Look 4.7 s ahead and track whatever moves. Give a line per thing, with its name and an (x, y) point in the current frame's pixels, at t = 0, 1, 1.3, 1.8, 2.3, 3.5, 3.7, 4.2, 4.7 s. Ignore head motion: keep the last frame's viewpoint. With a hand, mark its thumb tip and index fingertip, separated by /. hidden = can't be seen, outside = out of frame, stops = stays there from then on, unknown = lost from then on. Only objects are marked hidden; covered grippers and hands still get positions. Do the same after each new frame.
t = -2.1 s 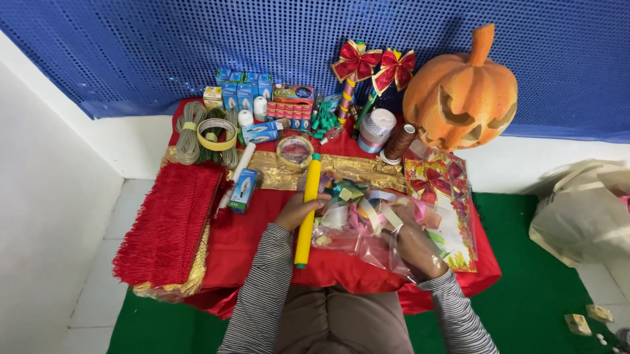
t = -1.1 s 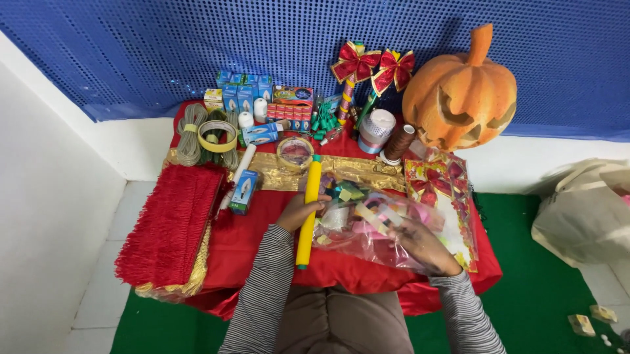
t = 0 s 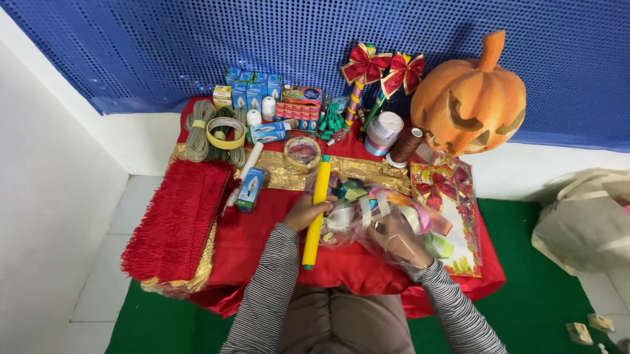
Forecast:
yellow-wrapped tube with green ends: (317, 212) (319, 211) (320, 211) (318, 210) (318, 212) (316, 211) (320, 211) (365, 224) (402, 252)
wide silvery white ribbon: hidden hidden (362, 228) (394, 237) (419, 247) (419, 234) (436, 237) (440, 255) (427, 265)
left hand: (331, 208)/(337, 199) (333, 207)/(336, 201) (335, 207)/(336, 203) (333, 207)/(337, 201) (329, 205)/(334, 202) (334, 206)/(335, 200) (337, 205)/(337, 201) (379, 229)/(360, 231) (414, 257)/(416, 247)
right hand: (361, 232)/(385, 205) (340, 243)/(351, 206) (376, 250)/(379, 242) (414, 255)/(418, 245) (448, 257)/(444, 250) (425, 208)/(426, 210) (441, 217)/(435, 219) (437, 266)/(434, 252) (443, 269)/(447, 246)

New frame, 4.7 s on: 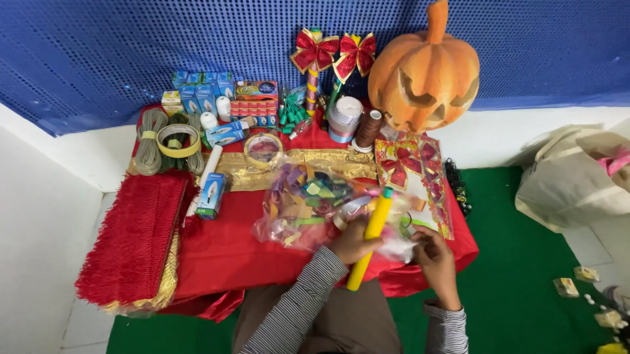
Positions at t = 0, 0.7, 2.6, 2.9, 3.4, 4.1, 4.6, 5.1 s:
wide silvery white ribbon: (399, 248) (436, 244) outside (470, 321) (413, 316) (405, 281) (394, 272) (430, 286)
left hand: (382, 242)/(384, 232) (378, 242)/(369, 242) (377, 239)/(366, 240) (377, 239)/(368, 242) stops
right hand: (415, 249)/(415, 227) (462, 253)/(466, 247) outside (474, 301)/(463, 296) (404, 294)/(398, 295) (416, 265)/(415, 260) (406, 256)/(409, 244) (463, 276)/(460, 270)

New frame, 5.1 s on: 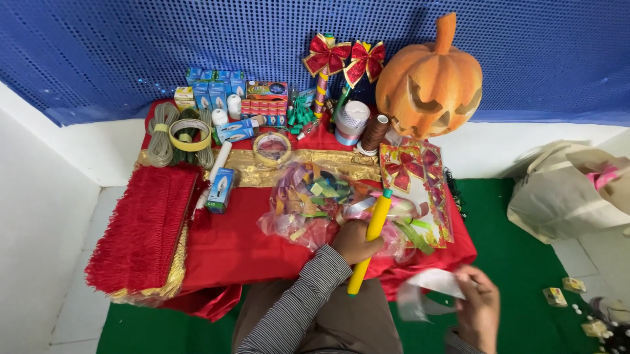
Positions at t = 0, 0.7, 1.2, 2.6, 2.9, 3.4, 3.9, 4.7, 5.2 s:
yellow-wrapped tube with green ends: (371, 241) (383, 224) (394, 188) (268, 170) (280, 184) (268, 190) (278, 191) (252, 183) (247, 186)
clear plastic bag of colorful ribbons: (334, 206) (336, 203) (353, 198) (401, 156) (392, 156) stops
wide silvery white ribbon: (429, 286) (520, 324) (440, 235) (467, 159) (331, 184) (313, 191) (312, 187) (271, 162) (263, 166)
black-handled scissors: hidden hidden hidden (293, 231) (293, 231) (293, 231) (293, 231) (293, 231) (313, 235)
left hand: (380, 242)/(370, 244) (399, 227)/(395, 226) (421, 197)/(415, 189) (286, 160)/(278, 153) (290, 172)/(298, 164) (274, 172)/(281, 162) (294, 179)/(289, 178) (243, 161)/(249, 168) (237, 166)/(246, 170)
right hand: (462, 278)/(460, 272) (524, 294)/(523, 288) (448, 236)/(455, 212) (465, 140)/(487, 136) (361, 166)/(351, 157) (324, 176)/(322, 163) (325, 173)/(320, 164) (343, 203)/(338, 216) (290, 241)/(295, 229)

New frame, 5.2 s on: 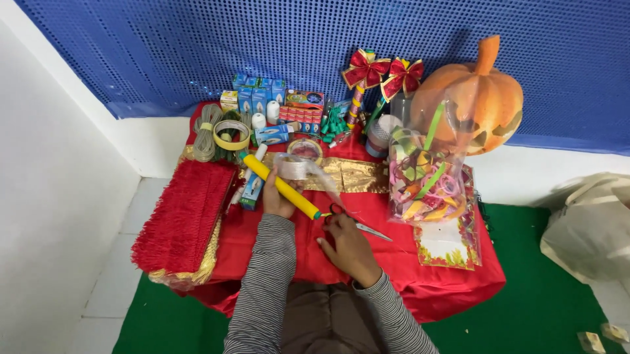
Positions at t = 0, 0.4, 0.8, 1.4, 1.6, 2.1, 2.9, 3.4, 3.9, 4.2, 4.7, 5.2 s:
yellow-wrapped tube with green ends: (281, 186) (281, 186) (281, 186) (284, 186) (284, 184) (288, 183) (289, 182) (298, 185) stops
wide silvery white ribbon: (297, 169) (297, 170) (298, 170) (300, 168) (302, 168) (306, 170) (308, 170) (318, 177) stops
black-handled scissors: (356, 225) (351, 229) (380, 254) (394, 257) (401, 261) (385, 288) (360, 220) (353, 218) (350, 219) stops
left hand: (274, 166)/(281, 172) (274, 163)/(281, 172) (277, 167)/(284, 167) (284, 168)/(287, 168) (286, 167)/(290, 166) (293, 168)/(297, 166) (297, 172)/(290, 170) (309, 179)/(299, 177) (310, 180)/(303, 174) stops
right hand: (319, 241)/(323, 230) (332, 245)/(329, 231) (373, 257)/(377, 269) (390, 278)/(401, 253) (404, 286)/(412, 258) (413, 304)/(403, 283) (350, 244)/(332, 231) (345, 242)/(330, 230) stops

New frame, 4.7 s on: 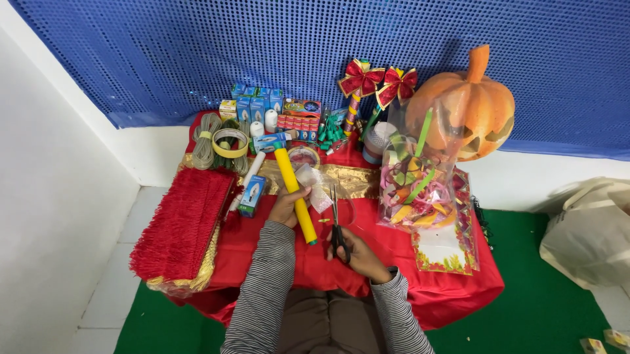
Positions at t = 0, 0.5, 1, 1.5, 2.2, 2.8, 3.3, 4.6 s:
yellow-wrapped tube with green ends: (296, 196) (296, 195) (298, 195) (298, 195) (287, 192) (311, 199) (325, 217) (325, 218)
wide silvery white ribbon: (316, 188) (316, 187) (319, 187) (320, 186) (310, 178) (336, 198) (352, 200) (345, 211)
black-handled scissors: (337, 225) (338, 224) (342, 221) (343, 219) (380, 211) (386, 219) (384, 218) (374, 216)
left hand: (310, 187)/(299, 190) (309, 188)/(301, 186) (316, 188)/(302, 181) (314, 189)/(303, 181) (297, 178)/(286, 168) (328, 195)/(322, 173) (339, 213)/(343, 200) (346, 224)/(347, 208)
right hand: (338, 247)/(326, 238) (339, 247)/(327, 237) (341, 247)/(331, 234) (340, 244)/(333, 232) (372, 228)/(363, 215) (351, 222)/(368, 213) (353, 222)/(370, 215) (348, 226)/(362, 216)

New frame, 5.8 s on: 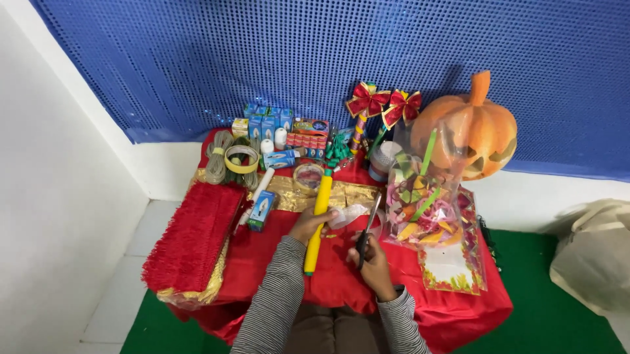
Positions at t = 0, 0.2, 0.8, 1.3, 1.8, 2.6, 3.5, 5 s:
black-handled scissors: (366, 231) (353, 238) (348, 243) (347, 241) (347, 241) (351, 241) stops
right hand: (350, 250)/(353, 238) (345, 262)/(342, 250) (343, 267)/(340, 257) (344, 266)/(339, 255) (343, 265)/(340, 255) (347, 266)/(344, 256) (348, 262)/(344, 256) (354, 260)/(348, 255)

